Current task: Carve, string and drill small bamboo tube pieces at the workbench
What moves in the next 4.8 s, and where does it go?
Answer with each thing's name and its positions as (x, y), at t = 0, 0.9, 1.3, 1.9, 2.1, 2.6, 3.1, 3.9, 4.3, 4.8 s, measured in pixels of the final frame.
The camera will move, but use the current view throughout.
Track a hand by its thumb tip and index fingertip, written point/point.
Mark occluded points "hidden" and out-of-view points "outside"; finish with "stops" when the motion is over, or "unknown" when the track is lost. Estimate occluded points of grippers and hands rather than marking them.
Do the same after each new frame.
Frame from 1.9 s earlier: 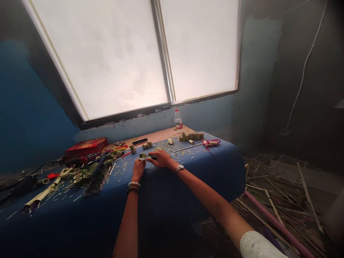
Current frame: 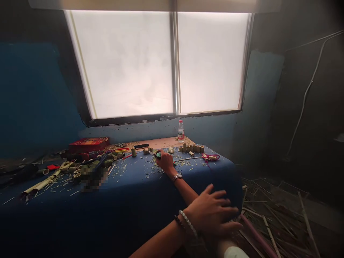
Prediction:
short green bamboo ring: hidden hidden hidden (152, 153) (151, 154) (149, 155) (148, 155) (148, 155) (147, 158) (145, 161)
green and black utility knife: (158, 155) (159, 155) (161, 154) (158, 155) (157, 157) (159, 155) (159, 155) (156, 158) (156, 159) (155, 161)
left hand: (238, 219)/(235, 200) (191, 171)/(195, 167) (150, 157)/(152, 162) (153, 155)/(154, 156) (150, 154)/(154, 156) (149, 155)/(152, 157) (153, 155)/(149, 159) (147, 155)/(148, 158) (147, 155)/(147, 157) (143, 154)/(144, 158)
right hand: (157, 158)/(157, 153) (156, 157)/(157, 153) (157, 153)/(159, 151) (154, 156)/(156, 151) (153, 158)/(154, 153) (159, 156)/(158, 153) (158, 156)/(159, 153) (154, 159)/(153, 155) (153, 161)/(153, 156) (149, 162)/(152, 163)

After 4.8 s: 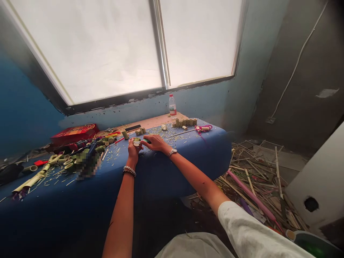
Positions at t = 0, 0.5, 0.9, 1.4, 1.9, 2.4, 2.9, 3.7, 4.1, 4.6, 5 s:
green and black utility knife: (147, 141) (147, 138) (147, 136) (147, 141) (148, 141) (148, 142) (147, 141) (151, 135) (148, 139) stops
right hand: (141, 142)/(145, 143) (142, 138)/(146, 139) (142, 137)/(146, 138) (141, 140)/(146, 141) (141, 141)/(146, 142) (141, 143)/(145, 144) (141, 142)/(146, 143) (145, 134)/(148, 135) (142, 140)/(145, 140) stops

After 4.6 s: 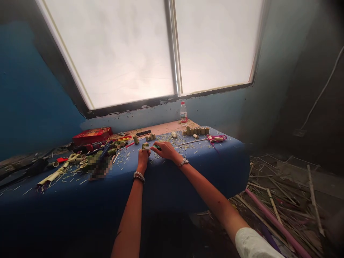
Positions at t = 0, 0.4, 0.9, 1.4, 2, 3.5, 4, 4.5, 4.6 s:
short green bamboo ring: (145, 146) (145, 144) (147, 144) (146, 144) (146, 144) (147, 145) (141, 145) (136, 145) (136, 145)
green and black utility knife: (156, 147) (156, 147) (157, 147) (157, 146) (161, 142) (164, 139) (159, 137) (151, 150) (149, 149)
right hand: (150, 149)/(153, 148) (151, 148)/(153, 147) (150, 148)/(153, 148) (150, 147)/(153, 147) (154, 141)/(156, 143) (158, 137)/(160, 140) (154, 138)/(159, 142) (152, 159)/(149, 155) (150, 159)/(149, 155)

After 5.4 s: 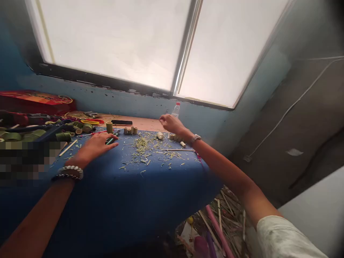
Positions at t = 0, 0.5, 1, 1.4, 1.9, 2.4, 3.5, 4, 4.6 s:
pink string: (197, 154) (197, 149) (165, 113) (133, 123) (132, 122) (138, 144) (130, 140) (127, 145) (128, 143)
left hand: (116, 144)/(116, 140) (117, 132)/(117, 132) (139, 119)/(136, 108) (127, 120)/(127, 121) (99, 119)/(96, 128) (116, 121)/(122, 132) (119, 122)/(118, 123) (128, 127)/(123, 125) (124, 124)/(121, 126)
right hand: (160, 120)/(160, 124) (196, 150)/(198, 154) (160, 105)/(163, 115) (134, 113)/(135, 120) (153, 118)/(149, 122) (155, 117)/(148, 121) (127, 136)/(125, 129) (127, 134)/(127, 135) (131, 127)/(130, 134)

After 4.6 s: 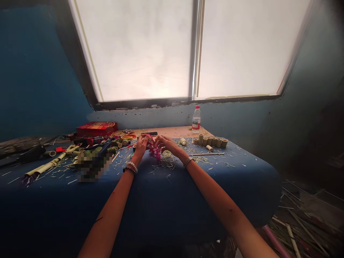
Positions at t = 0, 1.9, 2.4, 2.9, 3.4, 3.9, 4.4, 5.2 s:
pink string: (155, 150) (177, 114) (171, 141) (176, 157) (171, 160) (167, 154) (175, 156) (168, 156)
small pale bamboo tube: hidden (163, 121) (148, 153) (140, 157) stops
small pale bamboo tube: hidden (173, 129) (153, 159) (153, 159) (153, 159) (177, 145) (240, 142) (171, 147)
left hand: (150, 135)/(148, 137) (139, 128)/(139, 132) unknown
right hand: (155, 136)/(155, 142) (214, 92)/(214, 98) (246, 90)/(249, 97) unknown

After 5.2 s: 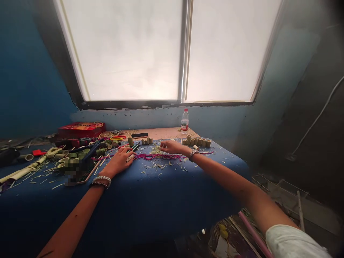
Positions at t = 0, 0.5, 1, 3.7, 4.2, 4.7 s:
pink string: (159, 156) (155, 156) (149, 155) (214, 105) (195, 113) (256, 106)
small pale bamboo tube: (130, 158) (130, 155) (131, 152) (181, 79) (186, 68) (242, 59)
small pale bamboo tube: (162, 148) (156, 142) hidden (140, 146) stops
left hand: (134, 158)/(136, 155) (132, 157)/(133, 158) (133, 155)/(131, 154) (187, 113)/(190, 118) (178, 114)/(179, 127) (194, 131)/(197, 139)
right hand: (160, 150)/(162, 150) (156, 143)/(156, 144) (141, 146)/(146, 147) (186, 76)/(191, 76) (192, 66)/(189, 70) (247, 54)/(255, 56)

